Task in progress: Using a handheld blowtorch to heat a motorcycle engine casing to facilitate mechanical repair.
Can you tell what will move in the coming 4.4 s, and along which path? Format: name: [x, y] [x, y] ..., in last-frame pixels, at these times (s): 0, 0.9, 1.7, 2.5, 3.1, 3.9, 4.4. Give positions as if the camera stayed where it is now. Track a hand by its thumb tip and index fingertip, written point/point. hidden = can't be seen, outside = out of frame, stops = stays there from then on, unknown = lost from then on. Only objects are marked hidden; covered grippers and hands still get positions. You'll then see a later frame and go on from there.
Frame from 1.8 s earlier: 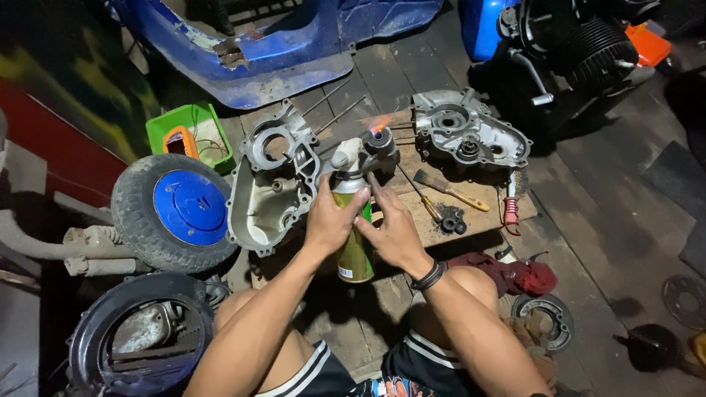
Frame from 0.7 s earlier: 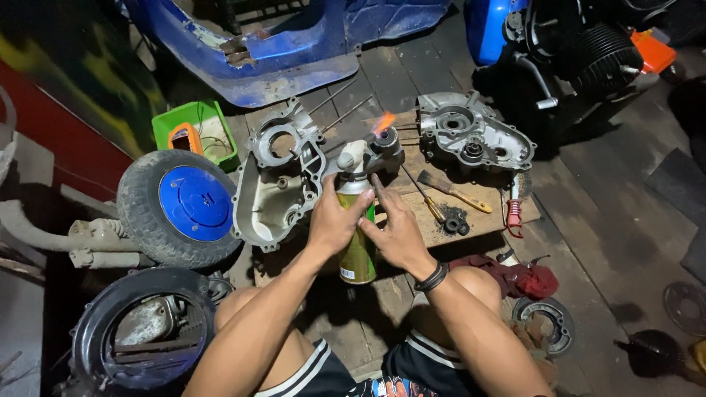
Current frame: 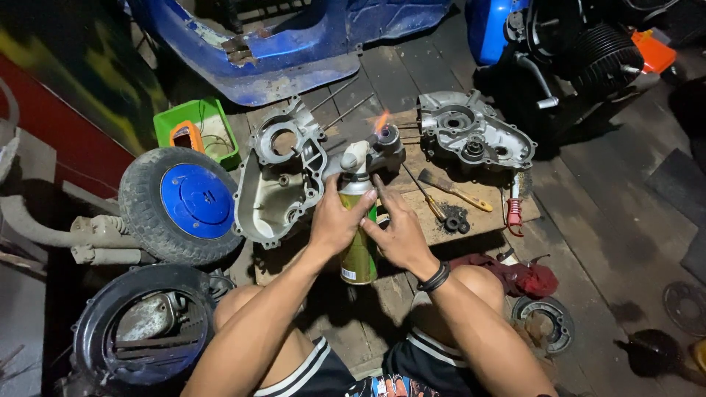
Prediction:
right hand: [360, 225]/[372, 179] [365, 227]/[375, 177] [372, 225]/[384, 178] [375, 221]/[389, 171] [374, 219]/[387, 174] [371, 218]/[385, 171] [365, 219]/[378, 173]

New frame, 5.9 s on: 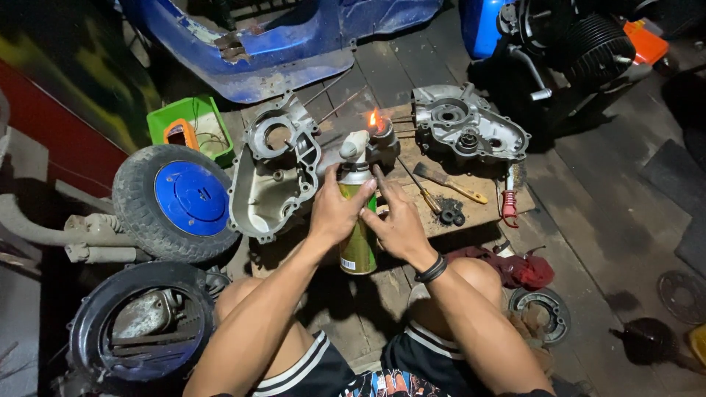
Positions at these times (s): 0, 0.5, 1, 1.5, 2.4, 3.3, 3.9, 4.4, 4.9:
blowtorch with green gas canister: [356, 213] [357, 213] [357, 213] [357, 214] [356, 215] [358, 216] [359, 217] [364, 218] [387, 217]
left hand: [374, 183]/[348, 167] [372, 184]/[347, 169] [376, 184]/[349, 168] [375, 185]/[349, 169] [376, 188]/[349, 171] [374, 190]/[347, 171] [378, 188]/[350, 167] [380, 192]/[353, 169] [407, 201]/[372, 180]
right hand: [360, 215]/[373, 165] [363, 212]/[374, 167] [361, 212]/[372, 172] [362, 213]/[374, 165] [363, 215]/[373, 167] [366, 215]/[376, 168] [365, 215]/[377, 169] [409, 176]/[413, 157] [440, 188]/[445, 184]

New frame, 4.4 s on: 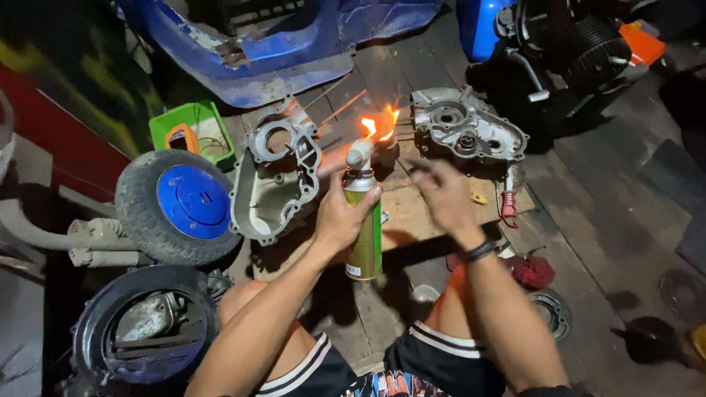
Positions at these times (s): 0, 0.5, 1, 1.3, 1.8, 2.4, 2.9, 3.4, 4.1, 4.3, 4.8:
blowtorch with green gas canister: [363, 218] [386, 217] [412, 222] [406, 222] [372, 232] [344, 210] [343, 207] [351, 212] [348, 214] [344, 215] [321, 227]
long screwdriver with yellowish handle: [421, 189] [421, 189] [426, 191] [426, 183] [469, 168] [466, 132] [450, 137] [444, 162] [415, 157] [417, 172] [372, 210]
left hand: [379, 192]/[352, 170] [406, 201]/[371, 180] [434, 228]/[402, 201] [428, 228]/[392, 199] [397, 226]/[363, 195] [370, 187]/[345, 165] [367, 187]/[345, 164] [372, 189]/[349, 167] [373, 190]/[350, 171] [367, 190]/[345, 170] [342, 211]/[319, 189]
right hand: [407, 176]/[411, 158] [439, 188]/[444, 184] [426, 201]/[434, 195] [425, 191]/[439, 188] [474, 181]/[475, 171] [472, 149]/[479, 145] [474, 160]/[469, 157] [453, 177]/[459, 173] [431, 185]/[426, 176] [430, 193]/[428, 181] [396, 227]/[395, 211]

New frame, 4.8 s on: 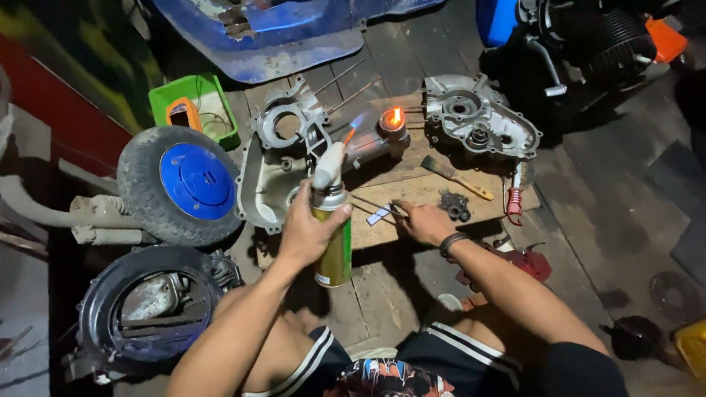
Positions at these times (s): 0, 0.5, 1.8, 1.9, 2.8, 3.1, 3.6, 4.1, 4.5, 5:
blowtorch with green gas canister: [331, 224] [340, 219] [422, 203] [417, 202] [357, 221] stops
long screwdriver with yellowish handle: [381, 207] [405, 194] [600, 176] [613, 171] [490, 157] [465, 167] [453, 161] [451, 167] [449, 162] [449, 162]
small blue-white lighter: [378, 215] [401, 206] [530, 197] stops
left hand: [353, 211]/[329, 185] [360, 206]/[337, 177] [441, 213]/[418, 174] [438, 210]/[415, 172] [381, 204]/[356, 181] [379, 206]/[355, 181] [383, 206]/[360, 179] stops
right hand: [402, 222]/[401, 206] [416, 216]/[418, 203] [552, 199]/[558, 207] [568, 193]/[571, 197] [467, 175]/[471, 170] [457, 193]/[452, 175] [447, 182]/[441, 172] [443, 184]/[434, 170] [447, 176]/[438, 167] [446, 176]/[441, 160]

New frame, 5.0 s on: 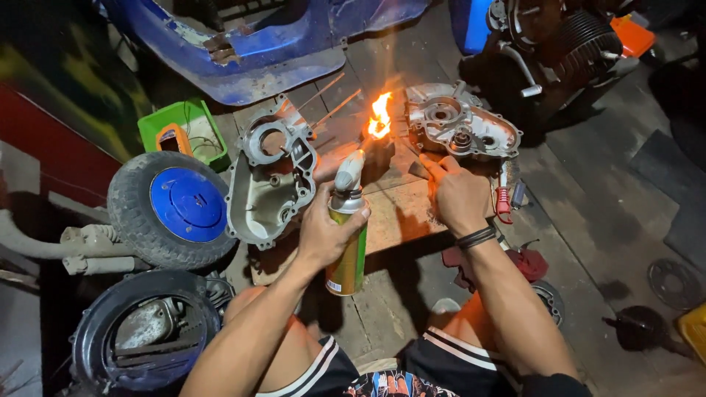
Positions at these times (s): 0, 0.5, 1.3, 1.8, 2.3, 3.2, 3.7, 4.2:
blowtorch with green gas canister: [346, 232] [346, 231] [346, 231] [346, 231] [346, 231] [352, 227] [352, 219] [360, 226]
long screwdriver with yellowish handle: [422, 161] [423, 159] [426, 160] [422, 164] [426, 158] [415, 203] [422, 210] [422, 210]
small paintbrush with wooden handle: [419, 171] [419, 171] [419, 171] [419, 171] [419, 171] [419, 171] [441, 184] [474, 172]
right hand: [432, 179]/[425, 164] [431, 177]/[425, 163] [439, 177]/[432, 163] [430, 180]/[427, 169] [435, 172]/[429, 160] [428, 217]/[428, 206] [456, 194]/[461, 186] [490, 181]/[486, 179]

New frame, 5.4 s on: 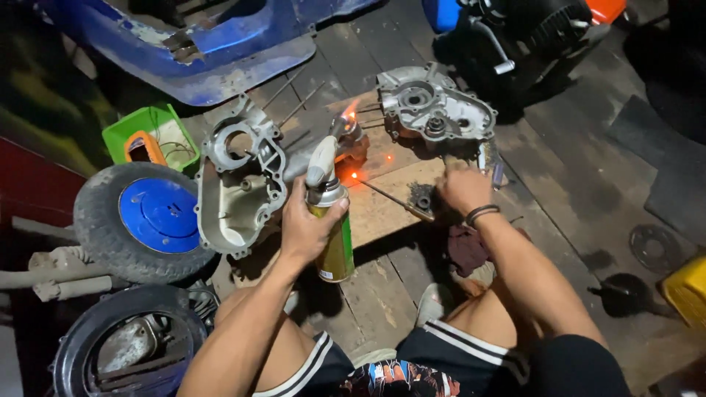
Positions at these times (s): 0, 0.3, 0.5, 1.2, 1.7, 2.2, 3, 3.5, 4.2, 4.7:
blowtorch with green gas canister: [330, 218] [322, 217] [317, 221] [313, 232] [310, 233] [313, 227] [318, 211] stops
long screwdriver with yellowish handle: [399, 202] [388, 196] [389, 195] [394, 161] [388, 150] [396, 147] [392, 153] [393, 153] [388, 150] [420, 153]
small paintbrush with wooden handle: [452, 163] [444, 198] stops
left hand: [348, 204]/[321, 178] [341, 202]/[316, 179] [339, 202]/[313, 179] [335, 215]/[309, 188] [331, 214]/[305, 187] [333, 204]/[309, 181] [337, 184]/[313, 166] [335, 186]/[313, 168] [338, 187]/[313, 165] [334, 188]/[304, 159]
right hand: [438, 177]/[450, 175] [400, 205]/[405, 195] [402, 200]/[406, 196] [410, 165]/[415, 162] [405, 162]/[408, 154] [415, 166]/[418, 153] [413, 166]/[411, 154] [414, 166]/[415, 154] [412, 165]/[410, 152] [437, 163]/[439, 152]

